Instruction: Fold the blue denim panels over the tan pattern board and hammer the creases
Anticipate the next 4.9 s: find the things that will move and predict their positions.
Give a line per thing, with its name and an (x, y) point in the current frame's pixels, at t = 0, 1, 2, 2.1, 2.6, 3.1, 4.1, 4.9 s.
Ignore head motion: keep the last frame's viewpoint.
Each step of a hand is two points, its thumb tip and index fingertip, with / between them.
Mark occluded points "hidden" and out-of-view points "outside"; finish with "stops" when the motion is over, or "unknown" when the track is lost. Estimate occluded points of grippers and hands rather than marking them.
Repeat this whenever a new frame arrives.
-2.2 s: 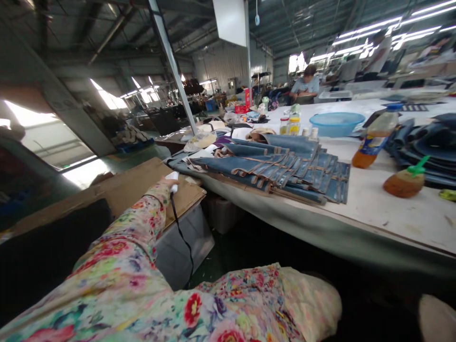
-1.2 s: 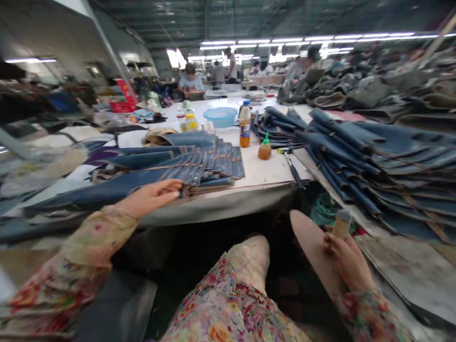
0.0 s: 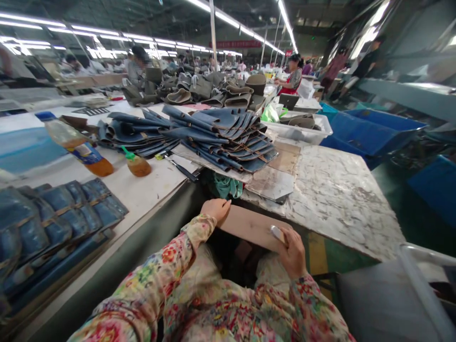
tan pattern board: (250, 226) (238, 222) (252, 230) (252, 231) (248, 232) (250, 230) (242, 226) (244, 227)
small flat-bladed scraper tool: (279, 235) (261, 219) (282, 223) (282, 224) (275, 220) (278, 213) (284, 206) (283, 213)
left hand: (231, 200)/(225, 208) (222, 200)/(218, 209) (229, 207)/(225, 216) (229, 207)/(225, 216) (228, 208)/(224, 216) (227, 209)/(224, 215) (223, 209)/(221, 215) (224, 208)/(222, 214)
right hand: (281, 237)/(278, 227) (265, 226)/(262, 222) (282, 229)/(279, 219) (283, 230)/(281, 218) (271, 219)/(268, 215) (277, 214)/(273, 206) (278, 210)/(272, 204) (270, 213)/(269, 215)

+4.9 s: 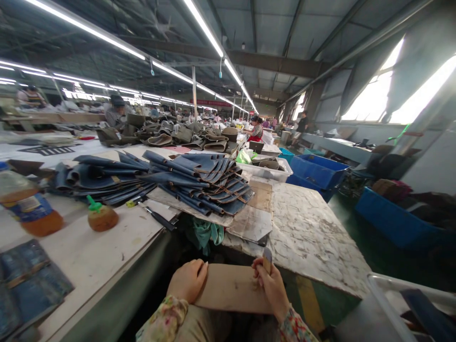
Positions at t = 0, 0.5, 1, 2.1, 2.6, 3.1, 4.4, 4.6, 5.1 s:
tan pattern board: (230, 288) (238, 290) (239, 289) (244, 290) (243, 283) (239, 272) outside stops
small flat-bladed scraper tool: (268, 261) (274, 261) (274, 259) (273, 264) (273, 266) (273, 264) (351, 269) (339, 256) (309, 225)
blue denim panel with tan stripe: hidden hidden hidden (202, 164) (202, 164) (202, 164) (310, 263) (295, 263) (233, 248)
left hand: (206, 264)/(204, 273) (211, 264)/(208, 273) (211, 264)/(208, 273) (211, 265)/(209, 273) (201, 186)/(204, 182) (197, 174)/(199, 171) (295, 193)/(291, 190) (287, 206)/(291, 204) (167, 196)/(169, 186)
right hand: (256, 264)/(255, 266) (263, 264)/(261, 264) (263, 264)/(261, 264) (264, 267)/(260, 267) (263, 268)/(259, 268) (263, 265)/(259, 266) (327, 263)/(326, 246) (314, 253)/(304, 251) (288, 219)/(286, 224)

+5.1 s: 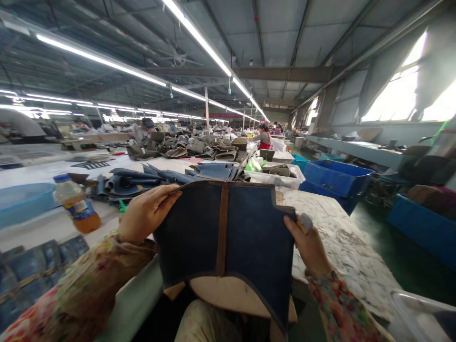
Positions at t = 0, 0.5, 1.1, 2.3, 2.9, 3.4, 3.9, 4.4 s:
small flat-bladed scraper tool: (304, 225) (260, 199) (299, 254) (319, 312) (312, 306) (313, 331) outside outside
blue denim panel with tan stripe: (224, 235) (211, 233) (242, 282) (250, 296) (249, 292) (246, 287) (253, 286) (254, 285)
left hand: (178, 197)/(181, 189) (159, 218)/(162, 215) (194, 262)/(197, 254) (219, 283)/(219, 268) (276, 302)/(280, 282) (277, 303)/(287, 292) (270, 309)/(280, 294) (266, 314)/(276, 297)
right hand: (284, 219)/(284, 226) (248, 200)/(255, 209) (286, 252)/(290, 260) (307, 307)/(302, 303) (299, 297)/(292, 289) (305, 325)/(297, 314) outside/(298, 334) outside

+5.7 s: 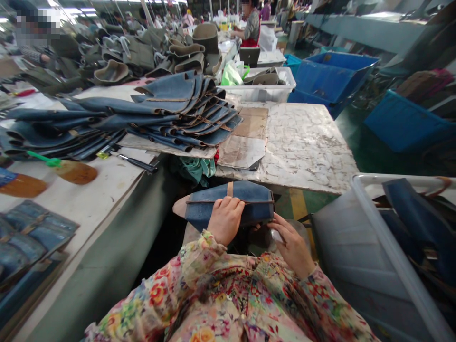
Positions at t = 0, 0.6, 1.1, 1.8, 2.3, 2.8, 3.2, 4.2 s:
small flat-bladed scraper tool: (276, 237) (277, 236) (281, 235) (273, 202) (243, 204) (238, 206) stops
left hand: (243, 211)/(246, 206) (255, 221)/(258, 208) (270, 216)/(273, 204) (261, 213)/(263, 203) (236, 213)/(239, 203) (223, 222)/(225, 207) (223, 217)/(223, 203) (217, 206)/(216, 206)
right hand: (279, 237)/(267, 228) (279, 237)/(268, 226) (277, 233)/(269, 225) (274, 210)/(269, 198) (244, 207)/(239, 203) (242, 211)/(235, 204) stops

